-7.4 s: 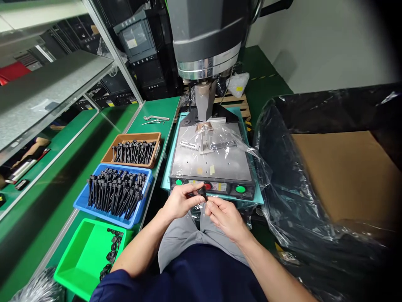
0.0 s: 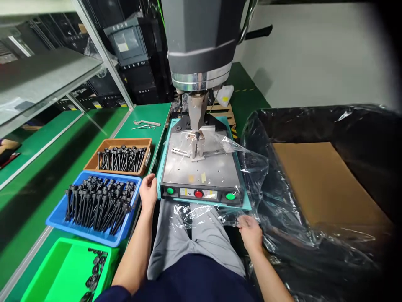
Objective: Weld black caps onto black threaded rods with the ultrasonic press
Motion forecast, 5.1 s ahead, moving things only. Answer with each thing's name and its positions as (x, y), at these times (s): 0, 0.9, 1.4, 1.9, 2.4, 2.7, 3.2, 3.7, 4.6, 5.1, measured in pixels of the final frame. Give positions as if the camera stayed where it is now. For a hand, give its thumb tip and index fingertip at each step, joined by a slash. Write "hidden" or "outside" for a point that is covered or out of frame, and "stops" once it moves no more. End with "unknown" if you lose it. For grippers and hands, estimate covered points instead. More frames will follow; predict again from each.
clear plastic film sheet: (210, 176) (211, 172) (211, 172) (211, 174) (204, 185) (204, 188) (210, 177) (211, 179) (212, 160) (212, 160)
black threaded rod: (197, 145) (197, 145) (197, 145) (197, 145) (197, 145) (197, 145) (194, 144) (199, 154) (189, 210) (182, 212)
left hand: (155, 177)/(153, 174) (169, 189)/(162, 183) (167, 192)/(160, 185) (177, 212)/(173, 209) (162, 221)/(167, 227) (166, 223)/(170, 227) (169, 214)/(172, 216) (171, 208)/(171, 212) (191, 231)/(190, 225) (183, 222)/(186, 224)
right hand: (241, 216)/(244, 219) (233, 195)/(239, 197) (238, 199)/(241, 200) (207, 231)/(204, 233) unknown

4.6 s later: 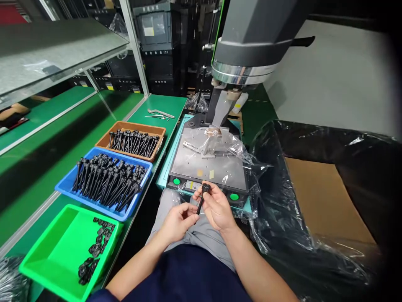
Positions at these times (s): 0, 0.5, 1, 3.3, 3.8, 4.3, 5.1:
black threaded rod: (202, 198) (195, 199) (195, 203) hidden hidden hidden hidden
black threaded rod: hidden hidden hidden hidden hidden (207, 212) (184, 201)
small black cap: hidden hidden hidden (97, 242) (94, 207) (146, 182) (182, 191)
left hand: (201, 217)/(199, 212) (192, 209)/(193, 212) (200, 222)/(196, 224) (94, 248)/(93, 249) (97, 210)/(97, 202) (145, 184)/(145, 178) (181, 192)/(180, 187)
right hand: (204, 194)/(204, 185) (188, 201)/(196, 196) (188, 194)/(198, 188) unknown

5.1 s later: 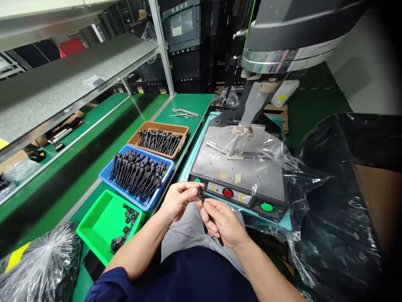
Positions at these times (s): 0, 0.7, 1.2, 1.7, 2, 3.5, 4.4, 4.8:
clear plastic film sheet: (254, 164) (250, 168) (249, 174) (241, 185) (241, 191) hidden (253, 186) (253, 182)
black threaded rod: (203, 201) (250, 224) (224, 247) (222, 184) (248, 148) (241, 140) stops
small black cap: (200, 190) (246, 217) (216, 239) (219, 181) (247, 143) (244, 130) stops
left hand: (199, 191)/(199, 187) (212, 203)/(209, 199) (212, 211)/(212, 213) (201, 225)/(208, 228) (204, 235)/(215, 239) unknown
right hand: (204, 201)/(199, 209) (249, 216)/(240, 214) (216, 235)/(214, 239) (218, 182)/(218, 177) (245, 145)/(247, 140) (257, 162)/(256, 157) (285, 154)/(277, 151) (290, 195)/(289, 193)

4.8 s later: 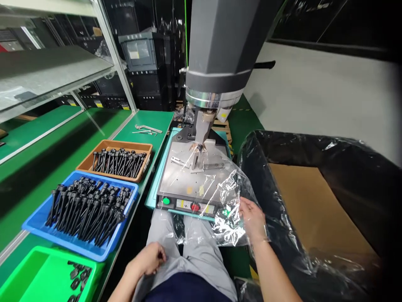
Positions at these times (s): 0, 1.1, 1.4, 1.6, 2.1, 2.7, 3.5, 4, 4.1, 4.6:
clear plastic film sheet: (214, 193) (205, 190) (206, 190) (206, 190) (206, 190) (206, 190) (208, 194) (215, 188) (216, 187) (215, 184)
left hand: (166, 267)/(165, 267) (159, 212)/(160, 213) (162, 207)/(160, 208) (164, 202)/(158, 206) (165, 201)/(157, 206) (168, 210)/(164, 211) (169, 175)/(167, 178) (181, 156)/(182, 160) (178, 153)/(179, 156) (171, 143)/(171, 143)
right hand: (239, 201)/(238, 199) (227, 217)/(238, 210) (229, 218)/(235, 213) (229, 217)/(235, 214) (229, 215)/(235, 212) (232, 217)/(235, 211) (246, 216)/(245, 215) (260, 216)/(257, 214) (261, 216)/(259, 215) (267, 215)/(266, 217)

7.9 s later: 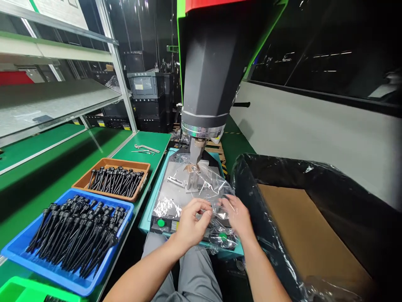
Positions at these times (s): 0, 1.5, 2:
black threaded rod: (192, 178) (180, 226) (165, 234)
small black cap: hidden (174, 216) (155, 219)
left hand: (209, 211)/(212, 214) (176, 225)/(177, 212) (159, 244)/(165, 235)
right hand: (222, 198)/(223, 197) (178, 244)/(181, 243) (162, 265)/(162, 265)

